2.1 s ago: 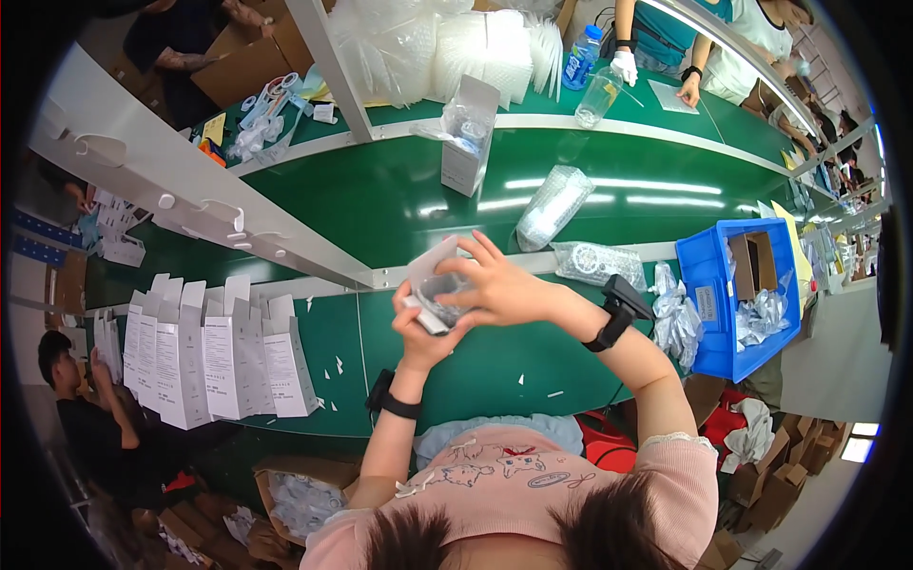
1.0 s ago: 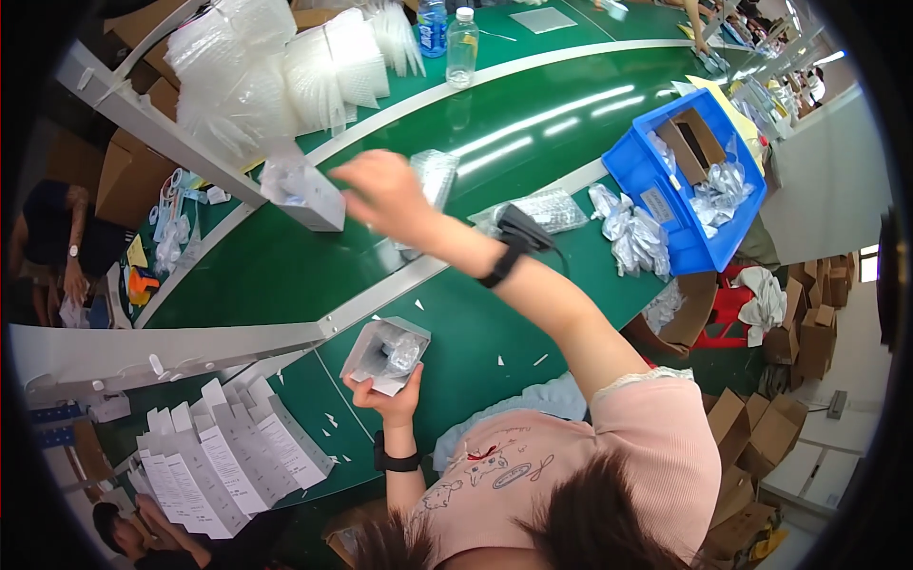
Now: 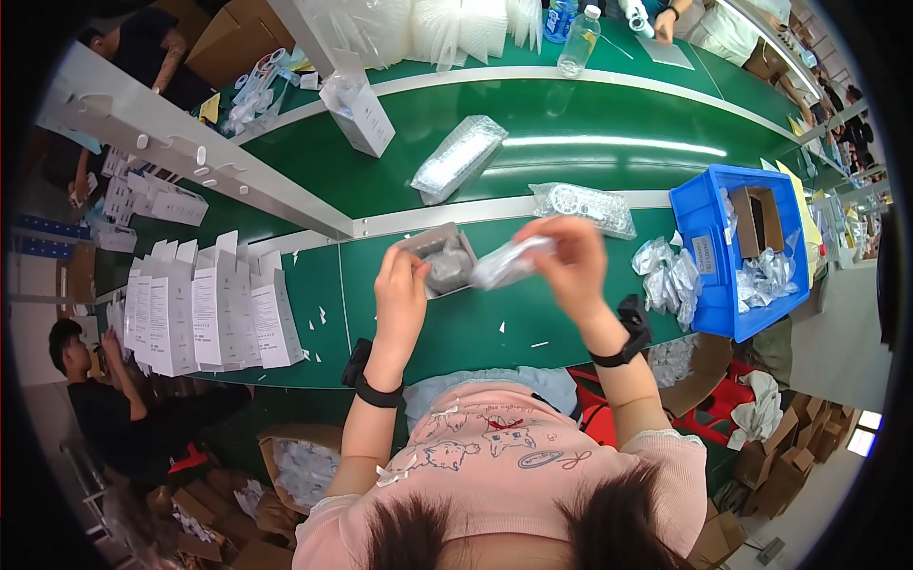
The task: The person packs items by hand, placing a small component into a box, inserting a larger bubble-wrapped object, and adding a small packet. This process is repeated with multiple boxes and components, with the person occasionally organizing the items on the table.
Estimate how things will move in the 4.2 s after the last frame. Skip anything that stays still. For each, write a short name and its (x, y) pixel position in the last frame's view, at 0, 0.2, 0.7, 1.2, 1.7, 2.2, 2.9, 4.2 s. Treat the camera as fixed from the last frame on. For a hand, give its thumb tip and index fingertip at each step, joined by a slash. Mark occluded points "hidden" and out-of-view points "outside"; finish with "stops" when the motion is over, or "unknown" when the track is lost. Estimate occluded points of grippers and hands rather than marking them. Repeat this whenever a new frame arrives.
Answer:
white carton: (439, 261) (442, 256) (457, 261) (547, 53) (499, 51) stops
white carton: (275, 319) (275, 319) (275, 319) (349, 332) (384, 346) (418, 298) (464, 202) (429, 236)
bubble-wrapped fan: (458, 158) (458, 158) (458, 158) (458, 158) (406, 161) (495, 142) (508, 203) hidden
small plastic packet: (509, 262) (451, 276) (460, 267) (557, 47) (500, 40) (500, 40) (500, 40) hidden
left hand: (428, 269)/(417, 266) (427, 254)/(416, 257) (349, 280)/(326, 269) (366, 358)/(328, 321) (397, 330)/(360, 295) (441, 310)/(399, 266) (494, 244)/(441, 227) (428, 247)/(415, 247)
right hand: (529, 248)/(539, 234) (466, 283)/(460, 270) (478, 300)/(478, 244) (542, 92)/(566, 72) (413, 150)/(435, 134) (515, 148)/(541, 114) (486, 237)/(491, 202) (454, 275)/(440, 264)

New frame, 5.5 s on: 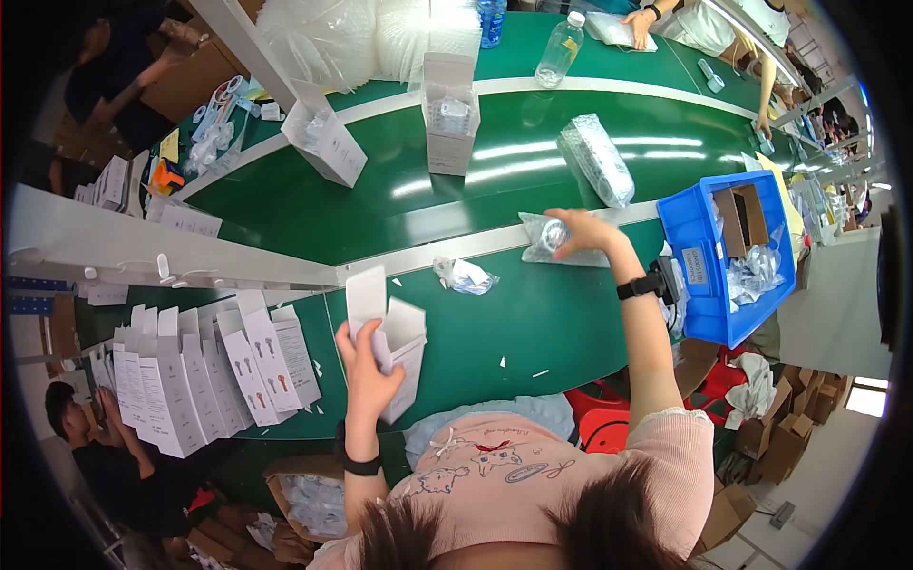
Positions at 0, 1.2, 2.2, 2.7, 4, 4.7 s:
white carton: (391, 342) (403, 282) (434, 312) (415, 307) (512, 113) (379, 132)
white carton: (295, 356) (295, 356) (295, 356) (295, 356) (382, 374) (467, 262)
bubble-wrapped fan: (568, 238) (432, 282) (437, 332) hidden hidden hidden
bubble-wrapped fan: (598, 160) (598, 160) (598, 160) (598, 160) (598, 160) (577, 246)
small plastic packet: (465, 276) hidden (468, 274) (433, 348) (509, 109) (472, 120)
left hand: (402, 364)/(375, 318) (449, 317)/(401, 311) (420, 312)/(412, 309) (411, 310)/(406, 307) (396, 390)/(355, 358) (477, 300)/(441, 273)
right hand: (564, 258)/(551, 206) (422, 318)/(421, 302) (484, 290)/(472, 266) (437, 340)/(425, 328) (490, 142)/(522, 107) (561, 230)/(600, 196)

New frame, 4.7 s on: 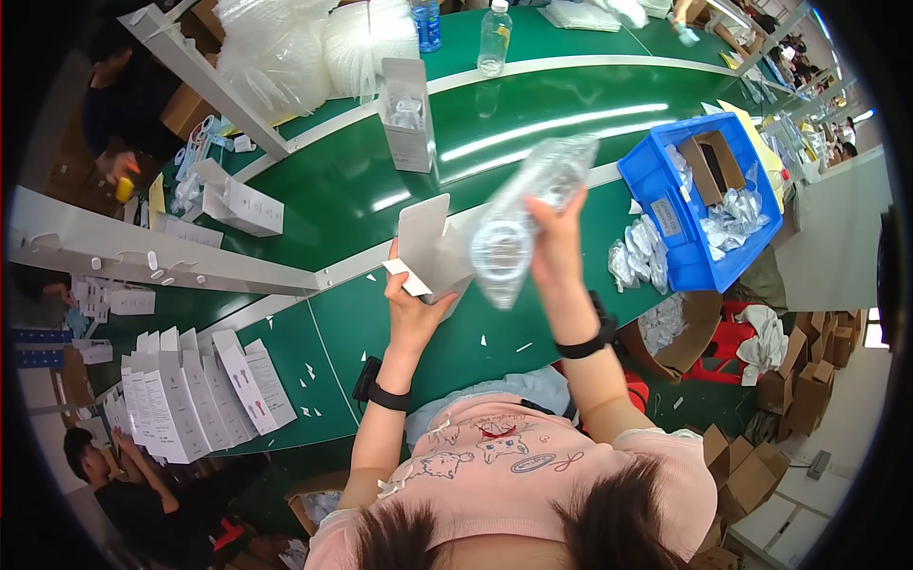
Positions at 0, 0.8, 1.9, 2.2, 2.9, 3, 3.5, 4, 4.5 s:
white carton: (431, 254) (396, 303) (410, 291) (367, 309) (432, 104) (416, 109) (308, 183) stops
bubble-wrapped fan: (528, 214) (412, 306) hidden hidden hidden hidden hidden hidden hidden
small plastic packet: hidden (634, 243) (417, 307) (376, 310) (443, 99) (433, 103) hidden hidden hidden
bunch of small plastic packets: (733, 219) (733, 219) (733, 219) (733, 219) (733, 219) (733, 219) (721, 210) (719, 216) (727, 189)
left hand: (455, 293)/(411, 270) (430, 329)/(373, 314) (398, 295)/(388, 299) (348, 308)/(344, 315) (351, 293)/(342, 277) (378, 275)/(371, 257) (542, 239)/(538, 221) (588, 212)/(583, 199) (573, 211)/(566, 200)
right hand: (519, 205)/(557, 167) (616, 264)/(625, 251) (442, 339)/(421, 316) (436, 323)/(437, 263) (431, 130)/(468, 95) (442, 142)/(472, 103) (722, 209)/(745, 190) (711, 210)/(724, 194) (744, 186)/(737, 174)

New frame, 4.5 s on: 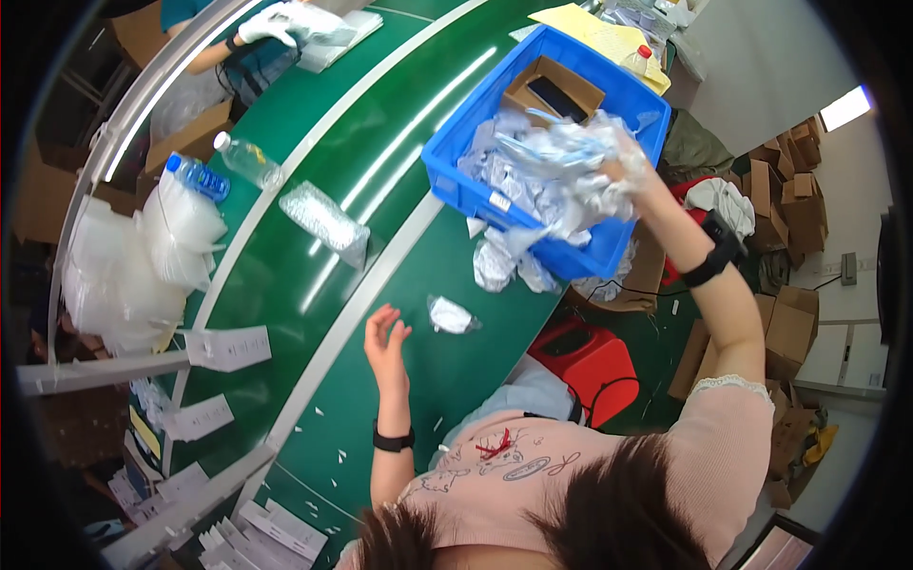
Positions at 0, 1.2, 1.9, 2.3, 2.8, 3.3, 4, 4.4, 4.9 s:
white carton: (297, 525) (297, 525) (296, 539) (314, 525) (319, 524) (294, 446) (291, 465) (282, 475) (286, 476)
bubble-wrapped fan: (325, 222) (325, 222) (325, 222) (325, 222) (306, 299) (333, 313) (304, 450) (303, 454) hidden
bunch of small plastic packets: (573, 168) (438, 322) (434, 359) (404, 396) (374, 424) stops
small plastic packet: hidden hidden hidden hidden hidden hidden (323, 377) (347, 351) (277, 508)
left hand: (400, 324)/(391, 311) (383, 357)/(373, 350) (297, 520)/(275, 528) (325, 524)/(298, 520) (348, 524)/(304, 510) (336, 449)/(297, 443) (334, 454)/(299, 461) (312, 458)/(304, 462) (303, 454)/(302, 459)
right hand: (593, 155)/(577, 141) (525, 217)/(539, 184) (424, 377)/(407, 352) (417, 413)/(382, 372) (290, 311)/(276, 271) (296, 335)/(298, 291) (335, 350)/(326, 334) (361, 315)/(358, 307) (327, 464)/(315, 465)

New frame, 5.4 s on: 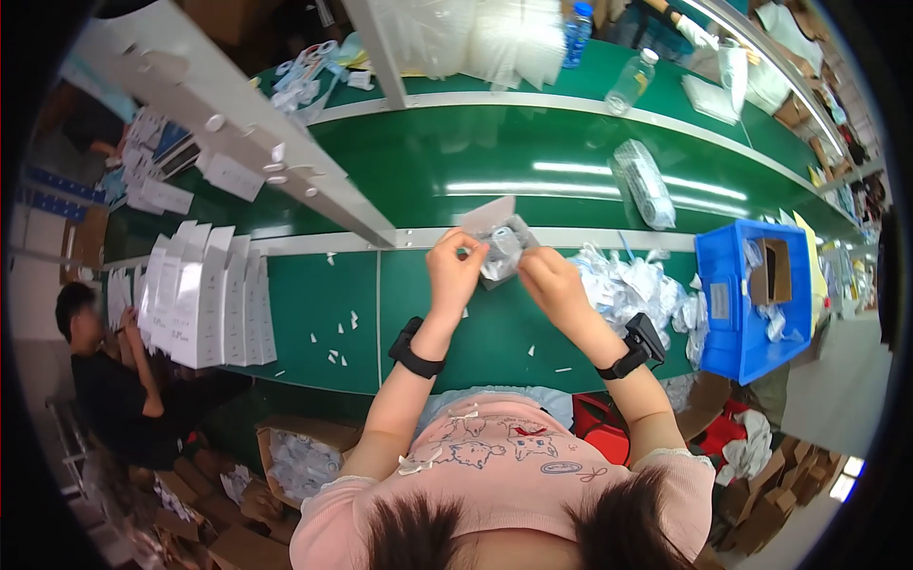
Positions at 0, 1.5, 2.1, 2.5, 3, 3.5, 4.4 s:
white carton: (496, 242) (541, 99) stops
white carton: hidden (492, 278) (518, 243) (515, 272) (504, 278) (496, 280) (501, 297)
bubble-wrapped fan: (643, 184) (608, 193) (525, 199) (500, 287) (495, 282) hidden hidden
small plastic packet: (499, 254) (542, 94) stops
small plastic packet: hidden hidden hidden (590, 252) (589, 253) (501, 294) (503, 303)
left hand: (485, 247)/(477, 250) (487, 315)/(468, 259) (513, 279)/(482, 255) (502, 310)/(464, 278) (487, 290)/(478, 282) (476, 272)/(470, 267) (245, 309)/(205, 276)
right hand: (516, 292)/(521, 267) (601, 185)/(613, 150) (527, 223)/(569, 199) (568, 264)/(570, 241) (582, 266)/(595, 249) (508, 306)/(508, 292) (516, 331)/(525, 269)

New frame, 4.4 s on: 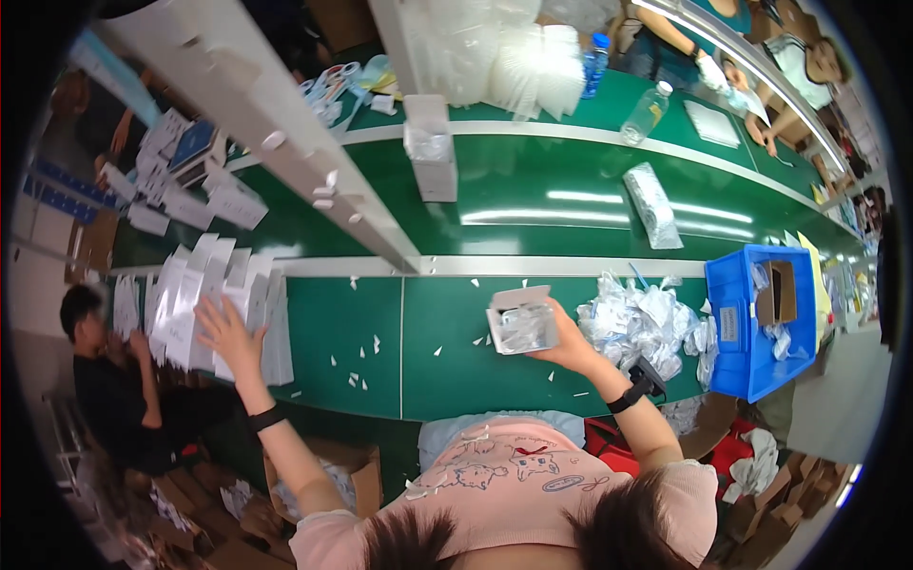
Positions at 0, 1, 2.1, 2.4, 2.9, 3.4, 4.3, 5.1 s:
white carton: (522, 321) (475, 179) stops
white carton: (274, 331) (481, 344) (479, 307) (492, 307) (494, 305) (498, 303) (500, 300) (511, 316)
bubble-wrapped fan: (652, 205) (613, 211) (495, 310) (503, 314) (499, 314) hidden hidden hidden
small plastic packet: (524, 326) (465, 168) (465, 168) (465, 168) (465, 168) (465, 168) hidden hidden
small plastic packet: hidden hidden hidden (638, 294) (559, 314) (501, 312) (504, 312) (512, 324)
left hand: (257, 328)/(218, 294) (490, 360)/(476, 303) (501, 339)/(461, 320) (497, 337)/(480, 311) (479, 311)/(473, 305) (482, 308)/(475, 304) (482, 304)/(477, 300) (473, 315)/(465, 302)
right hand: (528, 354)/(537, 294) (605, 207)/(612, 171) (534, 311)/(535, 288) (634, 307)/(645, 293) (570, 310)/(564, 293) (518, 334)/(504, 322) (521, 314)/(525, 304) (523, 347)/(523, 317)

